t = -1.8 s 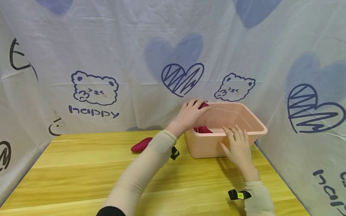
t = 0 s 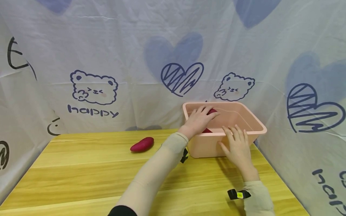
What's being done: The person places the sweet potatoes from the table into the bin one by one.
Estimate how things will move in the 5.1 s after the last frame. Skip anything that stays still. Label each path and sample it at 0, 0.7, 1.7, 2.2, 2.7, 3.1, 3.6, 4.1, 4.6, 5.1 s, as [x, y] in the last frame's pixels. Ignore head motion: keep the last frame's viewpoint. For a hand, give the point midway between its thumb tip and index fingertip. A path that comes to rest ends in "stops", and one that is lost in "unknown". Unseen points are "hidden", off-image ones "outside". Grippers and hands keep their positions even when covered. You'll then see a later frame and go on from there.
purple-red sweet potato: [209, 112] [209, 130] stops
left hand: [210, 115] [211, 115] [209, 115] [205, 118] [200, 123] [194, 127] [185, 132] [177, 136] [171, 139] [164, 139]

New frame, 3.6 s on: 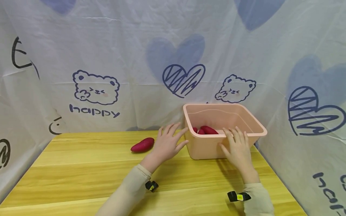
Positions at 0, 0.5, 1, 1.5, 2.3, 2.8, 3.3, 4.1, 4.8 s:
left hand: [186, 133] [177, 137] [172, 139] [164, 140] [158, 143] [155, 144] [153, 143] stops

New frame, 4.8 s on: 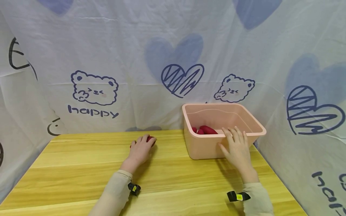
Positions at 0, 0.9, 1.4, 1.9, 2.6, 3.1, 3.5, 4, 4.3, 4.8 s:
purple-red sweet potato: [145, 142] [148, 135] [150, 131] [153, 127] [156, 121] [159, 117] [164, 115] [170, 112] [177, 111] [184, 109]
left hand: [154, 141] [155, 135] [158, 132] [160, 129] [163, 124] [166, 120] [170, 118] [176, 116] [181, 115] [188, 114]

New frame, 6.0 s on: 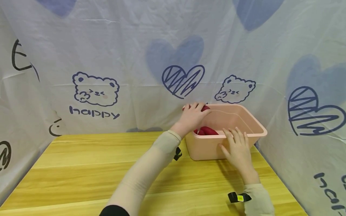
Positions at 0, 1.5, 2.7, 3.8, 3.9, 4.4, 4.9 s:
purple-red sweet potato: [201, 109] hidden [198, 126] stops
left hand: [204, 116] [208, 117] [199, 120] [181, 129] [179, 129] [166, 134] [152, 139]

